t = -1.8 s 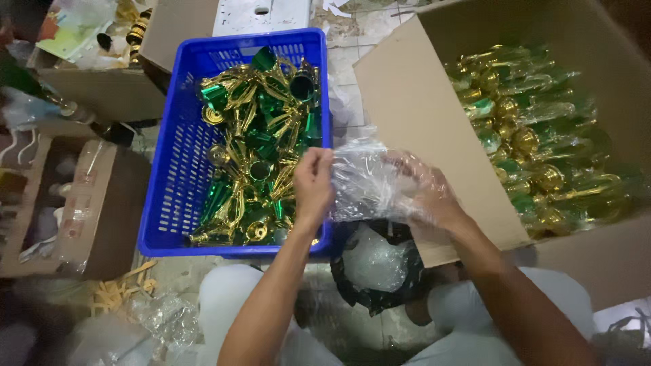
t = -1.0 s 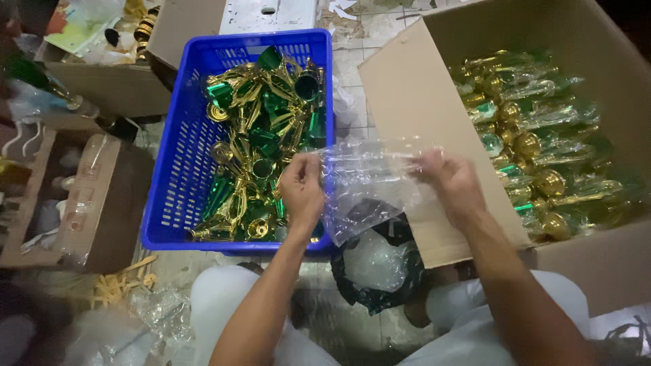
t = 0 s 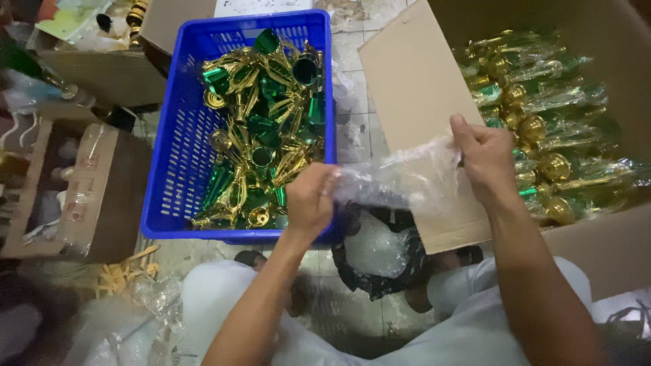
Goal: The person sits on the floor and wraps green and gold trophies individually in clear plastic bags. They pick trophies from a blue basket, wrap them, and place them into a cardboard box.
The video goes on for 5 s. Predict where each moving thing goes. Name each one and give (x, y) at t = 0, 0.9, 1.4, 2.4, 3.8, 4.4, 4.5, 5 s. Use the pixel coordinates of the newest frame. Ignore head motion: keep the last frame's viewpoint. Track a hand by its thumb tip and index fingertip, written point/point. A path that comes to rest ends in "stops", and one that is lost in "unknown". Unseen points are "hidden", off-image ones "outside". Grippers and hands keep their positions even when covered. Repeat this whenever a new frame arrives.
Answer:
clear plastic bag: (397, 181) (355, 170) (352, 151) (315, 169) (190, 134) (201, 135) (201, 136) (187, 139)
green and gold trophy: (262, 130) (262, 130) (262, 130) (262, 130) (262, 130) (262, 130) (262, 130) (268, 142)
left hand: (338, 178)/(342, 179) (290, 147)/(296, 156) (362, 197)/(348, 182) (270, 166)/(268, 169) (156, 171)/(157, 167) (168, 173)/(170, 170) (165, 173)/(170, 171) (158, 167)/(154, 164)
right hand: (457, 122)/(450, 146) (414, 153)/(429, 185) (374, 162)/(373, 176) (355, 197)/(361, 207) (263, 150)/(281, 105) (257, 153)/(262, 134) (256, 155)/(276, 113) (240, 160)/(258, 127)

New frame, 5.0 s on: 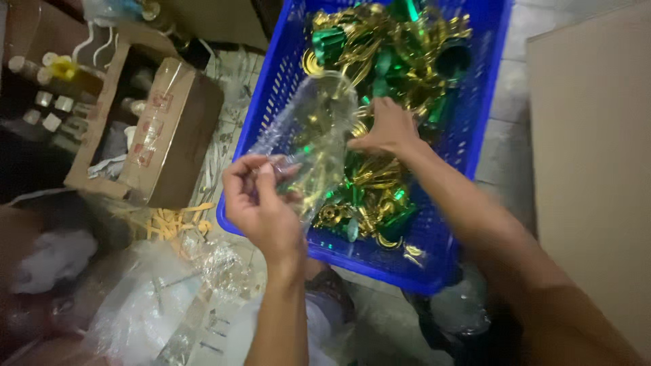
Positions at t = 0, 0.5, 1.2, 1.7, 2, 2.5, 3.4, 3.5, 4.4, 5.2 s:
clear plastic bag: (310, 142) (438, 137) (522, 252) (536, 237) (551, 226) (530, 229) (559, 260) (563, 268) (499, 257) (562, 293)
green and gold trophy: (378, 142) (545, 255) (557, 265) (573, 271) (574, 262) (601, 267) outside outside outside (556, 264)
left hand: (268, 172)/(264, 167) (458, 212)/(453, 186) (521, 259)/(512, 257) (530, 259)/(517, 254) (536, 257)/(525, 250) (510, 234)/(509, 232) (552, 252)/(524, 256) (552, 255)/(521, 261) (486, 231)/(465, 233) (578, 263)/(588, 256)
right hand: (338, 154)/(366, 116) outside/(613, 247) (645, 278)/outside outside/(642, 216) (628, 267)/outside (622, 269)/outside outside (642, 321)/outside outside (523, 289)/(544, 267)

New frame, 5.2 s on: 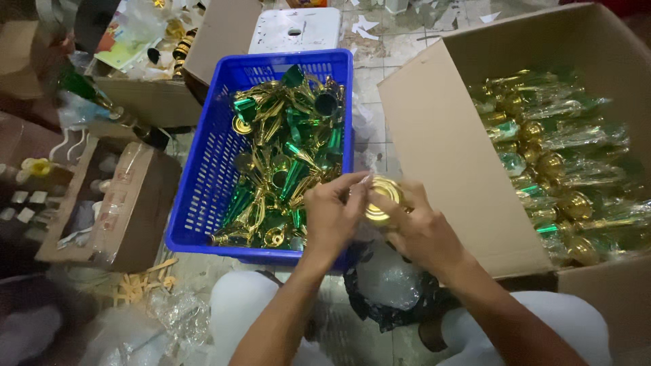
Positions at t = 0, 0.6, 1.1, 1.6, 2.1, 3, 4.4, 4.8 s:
clear plastic bag: (370, 208) (429, 177) (420, 154) (407, 160) (373, 167) (434, 212) (399, 220) (398, 211)
green and gold trophy: (382, 201) (423, 175) (417, 167) (405, 172) (360, 172) (436, 210) (397, 215) (395, 213)
left hand: (370, 186)/(376, 182) (455, 233)/(455, 235) (389, 170)/(380, 175) (385, 185)/(379, 175) (338, 177)/(356, 177) (409, 234)/(387, 229) (374, 217)/(385, 207) (348, 220)/(359, 207)
right hand: (379, 229)/(370, 202) (427, 194)/(445, 187) (431, 175)/(484, 159) (413, 183)/(464, 166) (419, 191)/(443, 169) (439, 190)/(431, 185) (444, 220)/(442, 216) (467, 205)/(456, 200)

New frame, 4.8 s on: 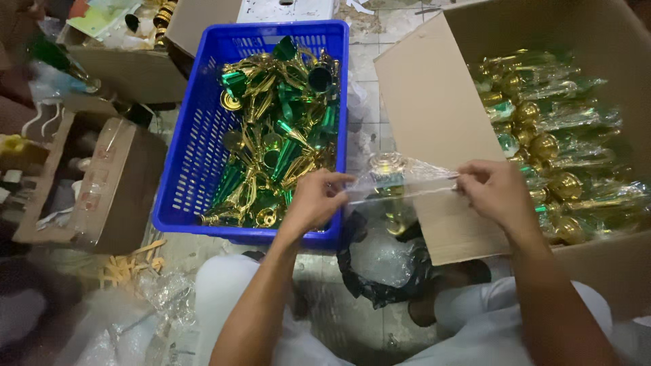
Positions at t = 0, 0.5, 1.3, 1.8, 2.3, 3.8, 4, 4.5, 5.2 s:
clear plastic bag: (395, 191) (397, 199) (373, 198) (380, 202) (381, 199) (400, 268) (405, 263) (392, 246) (394, 206)
green and gold trophy: (392, 193) (395, 205) (373, 209) (380, 210) (381, 207) (400, 268) (405, 263) (394, 246) (402, 217)
left hand: (344, 200)/(355, 187) (359, 214)/(369, 202) (331, 192)/(320, 193) (340, 195)/(325, 197) (343, 200)/(331, 187) (413, 222)/(412, 212) (413, 206)/(414, 206) (398, 199)/(401, 197) (355, 179)/(350, 146)
right hand: (464, 186)/(453, 180) (467, 186)/(460, 178) (418, 202)/(428, 203) (438, 200)/(446, 198) (441, 197)/(447, 180) (393, 204)/(394, 213) (395, 204)/(397, 201) (386, 215)/(378, 204) (434, 175)/(421, 180)

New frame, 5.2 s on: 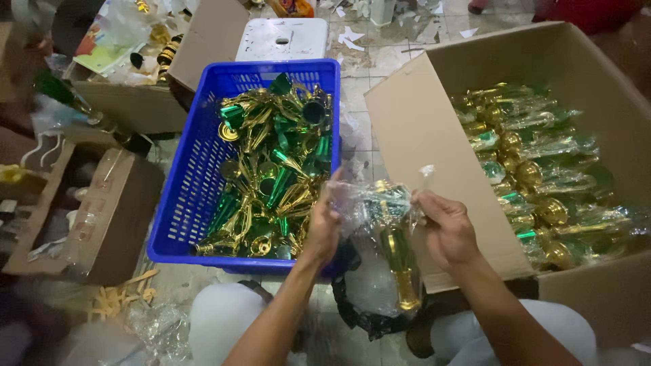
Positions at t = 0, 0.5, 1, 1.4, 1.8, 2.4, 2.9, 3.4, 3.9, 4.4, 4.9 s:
clear plastic bag: (387, 234) (371, 248) (385, 275) (386, 269) (382, 270) (372, 257) (371, 263) (374, 275) (379, 275) (384, 282) (378, 268)
green and gold trophy: (395, 244) (371, 251) (385, 277) (387, 271) (383, 270) (365, 252) (367, 261) (371, 273) (380, 275) (384, 282) (378, 268)
left hand: (347, 208)/(343, 175) (337, 201)/(351, 222) (373, 225)/(373, 234) (376, 231)/(382, 225) (369, 225)/(376, 202) (381, 232)/(392, 206) (391, 249)/(408, 229) (384, 244)/(398, 228) (362, 244)/(370, 245) (368, 240)/(372, 244) (370, 243)/(377, 238)
right hand: (424, 202)/(412, 208) (393, 216)/(381, 223) (381, 228)/(372, 217) (382, 237)/(373, 241) (383, 238)/(373, 229) (365, 257)/(371, 257) (373, 258)/(367, 246) (375, 251)/(391, 273) (362, 258)/(391, 271) (375, 249)/(383, 264) (376, 242)/(378, 253)

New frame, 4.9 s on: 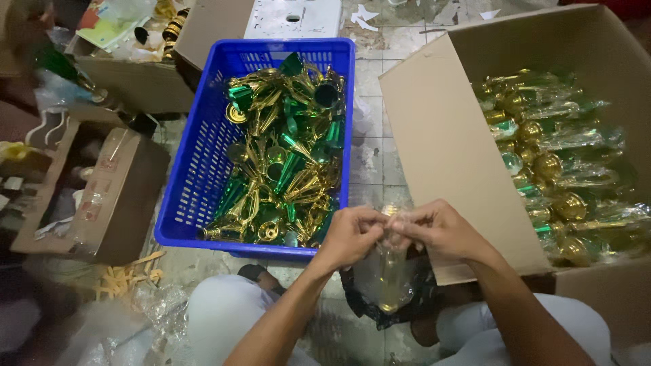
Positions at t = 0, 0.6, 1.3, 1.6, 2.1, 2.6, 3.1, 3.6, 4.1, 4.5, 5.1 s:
clear plastic bag: (391, 259) (386, 237) (390, 225) (387, 230) (387, 256) (383, 226) (388, 223) (390, 240) (387, 214) (383, 203) (382, 209)
green and gold trophy: (391, 259) (387, 237) (394, 223) (389, 228) (387, 256) (383, 223) (389, 223) (391, 240) (388, 214) (383, 203) (382, 209)
left hand: (383, 233)/(391, 228) (385, 222)/(387, 218) (386, 219)/(387, 216) (384, 216)/(384, 217) (387, 218)/(387, 221) (382, 212)/(380, 208) (358, 191)/(355, 196) (373, 196)/(368, 204) (393, 216)/(388, 215) (395, 223)/(390, 220) (389, 212)/(395, 208)
right hand: (390, 232)/(392, 244) (393, 233)/(395, 205) (388, 214)/(387, 211) (388, 215)/(386, 212) (386, 242)/(392, 229) (393, 218)/(392, 214) (395, 210)/(396, 207) (385, 209)/(383, 216) (385, 218)/(389, 210) (384, 221)/(384, 216) (388, 228)/(390, 228)

